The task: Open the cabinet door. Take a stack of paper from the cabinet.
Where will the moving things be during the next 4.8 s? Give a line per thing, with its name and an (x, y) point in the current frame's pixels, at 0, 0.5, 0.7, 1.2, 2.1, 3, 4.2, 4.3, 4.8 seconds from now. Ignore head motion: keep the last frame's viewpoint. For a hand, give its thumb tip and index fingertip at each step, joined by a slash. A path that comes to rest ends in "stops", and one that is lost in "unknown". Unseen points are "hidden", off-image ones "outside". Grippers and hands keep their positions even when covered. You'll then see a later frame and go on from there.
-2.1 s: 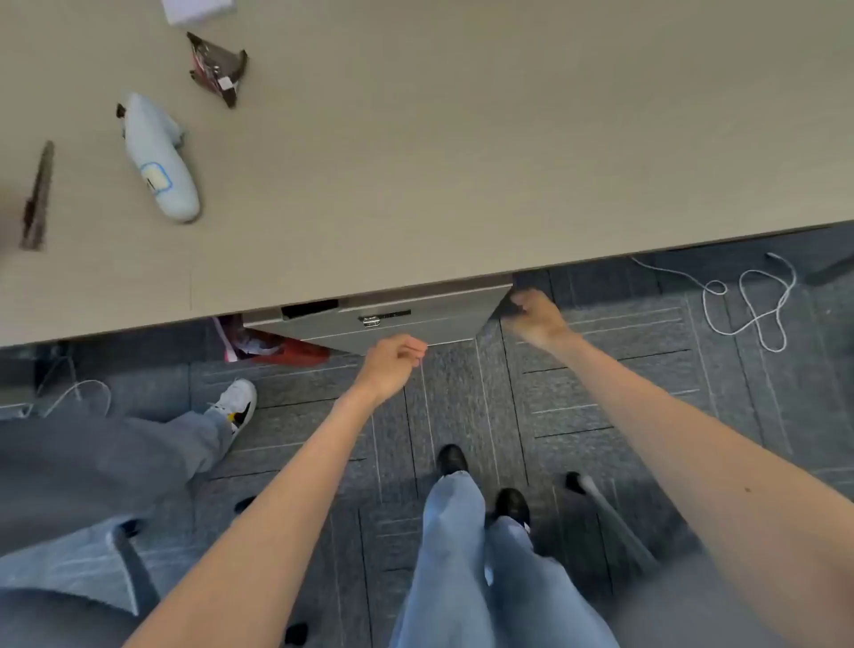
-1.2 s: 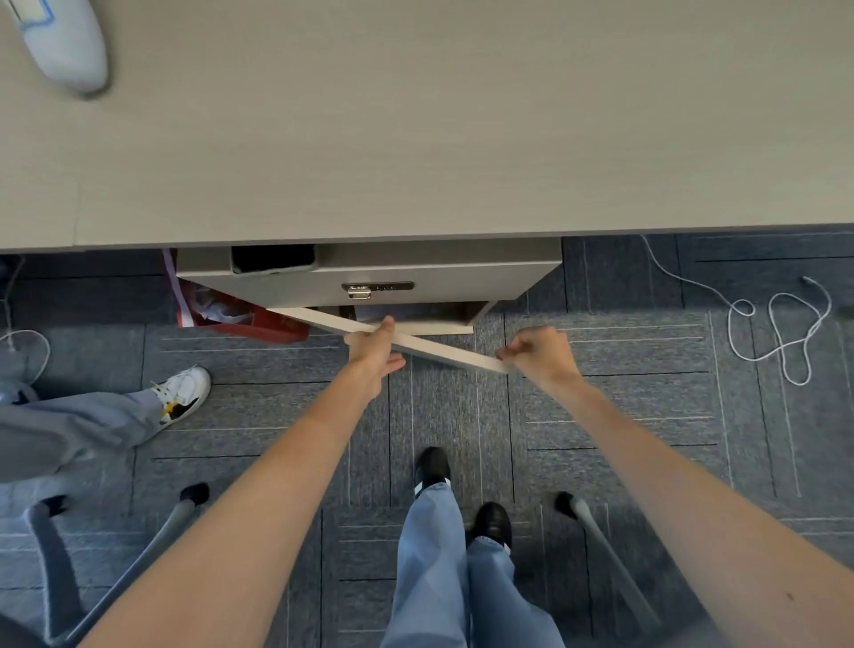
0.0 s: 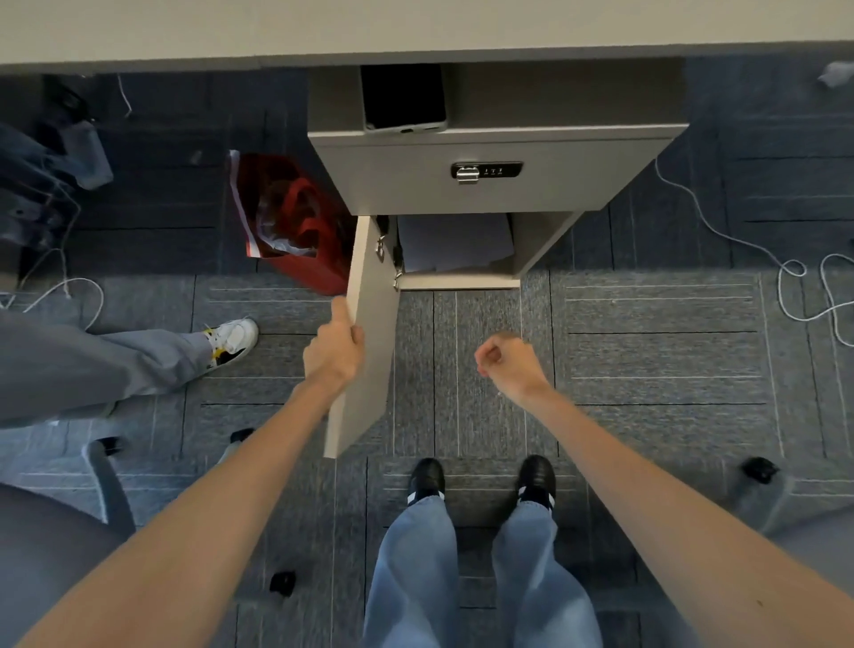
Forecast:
beige cabinet door: (366, 341) (342, 288) stops
left hand: (352, 324)/(343, 315) (392, 335)/(406, 292) (422, 310)/(438, 283) (435, 268)/(442, 253) (437, 262)/(437, 248) (425, 244)/(407, 226) (434, 248)/(431, 243) (436, 249)/(440, 250) (433, 276)/(435, 266)
right hand: (486, 361)/(477, 363) (479, 345)/(465, 345) (485, 321)/(471, 321) (485, 266)/(487, 254) (483, 245)/(493, 230) (486, 247)/(501, 224) (481, 246)/(487, 239) (481, 247)/(485, 238) (483, 251)/(483, 250)

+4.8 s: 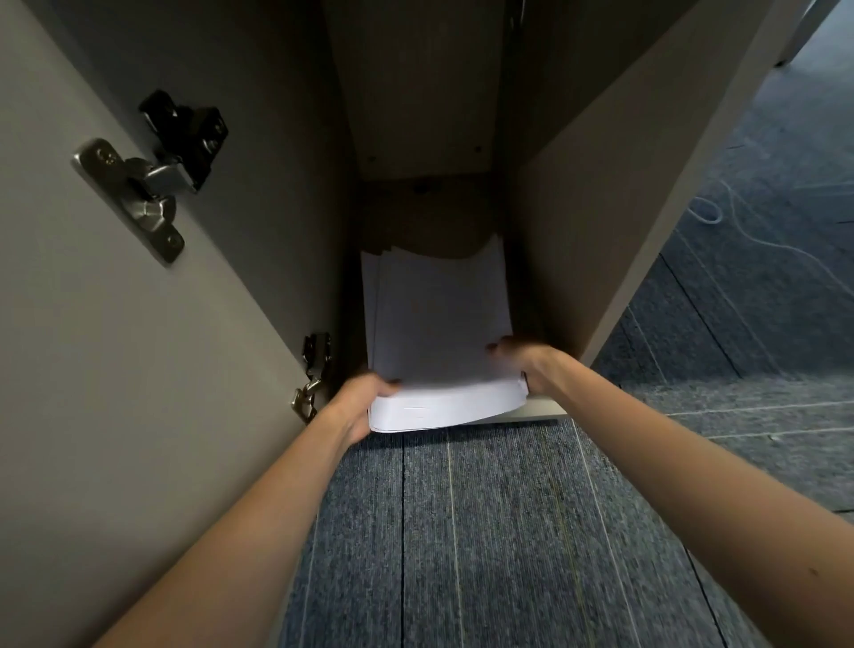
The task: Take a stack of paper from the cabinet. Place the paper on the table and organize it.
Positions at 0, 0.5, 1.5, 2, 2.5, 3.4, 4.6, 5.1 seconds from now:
right hand: (490, 345)/(490, 350) (523, 351)/(511, 340) unknown

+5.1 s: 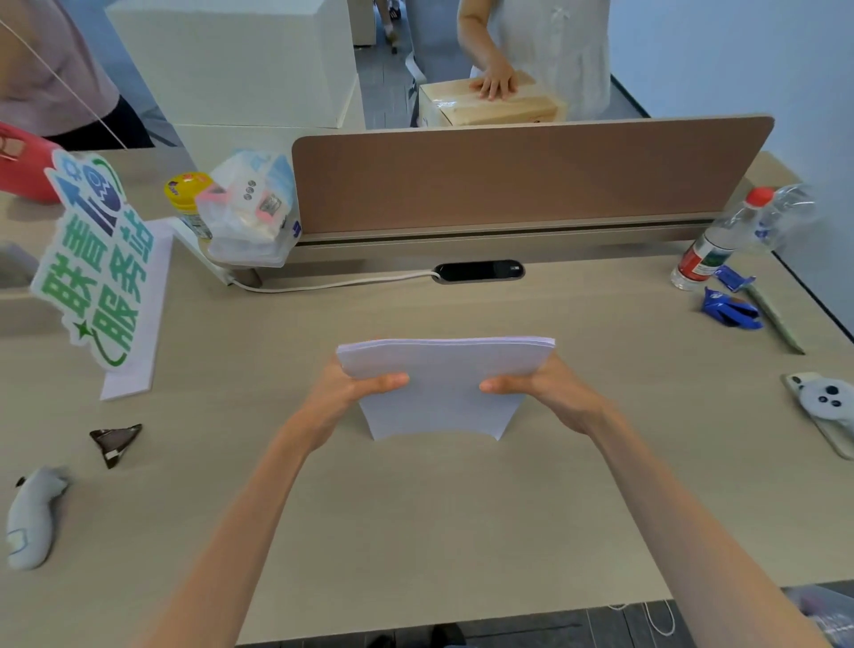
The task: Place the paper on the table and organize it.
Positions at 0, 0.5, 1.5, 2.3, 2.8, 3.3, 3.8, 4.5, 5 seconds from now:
stack of white paper: (443, 385) (445, 385) (443, 390) (368, 368) (336, 383) (339, 393) (339, 393) (334, 386) (334, 386)
left hand: (405, 382)/(405, 351) (363, 328)/(394, 345) (410, 387)/(406, 368) (334, 348)/(342, 336) (305, 344)/(308, 341) (294, 343)/(293, 343) (285, 381)/(279, 382) (303, 454)/(275, 406) (277, 474)/(271, 416)
right hand: (483, 388)/(479, 357) (483, 384)/(482, 364) (488, 396)/(481, 367) (397, 340)/(395, 331) (350, 339)/(356, 335) (378, 349)/(374, 347) (381, 376)/(388, 369) (360, 448)/(390, 405) (385, 456)/(387, 418)

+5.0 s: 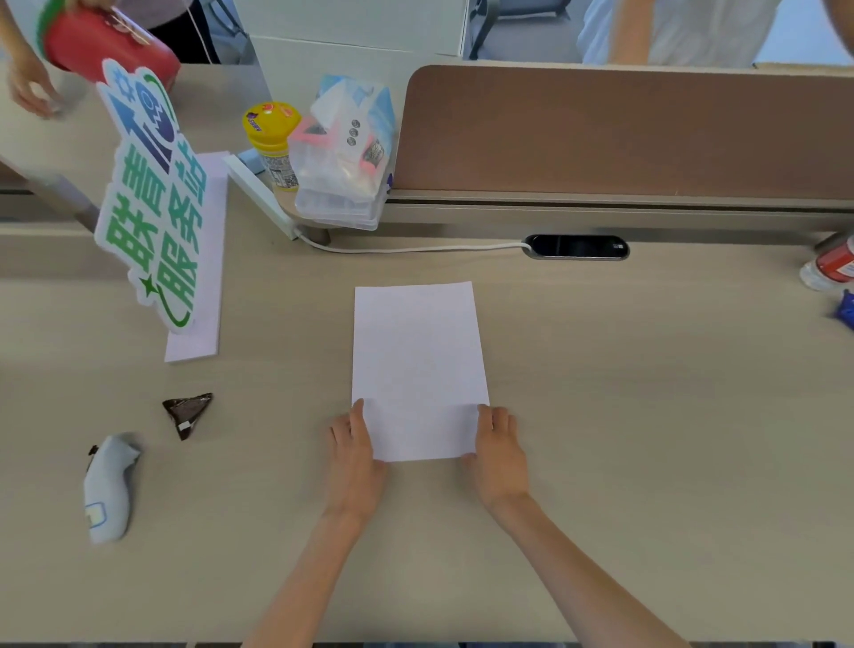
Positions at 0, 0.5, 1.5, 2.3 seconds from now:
left hand: (366, 466)/(358, 402) (376, 466)/(369, 415) (404, 320)/(402, 292) (402, 329)/(398, 303)
right hand: (480, 456)/(481, 413) (479, 455)/(481, 426) (436, 322)/(440, 293) (424, 326)/(430, 298)

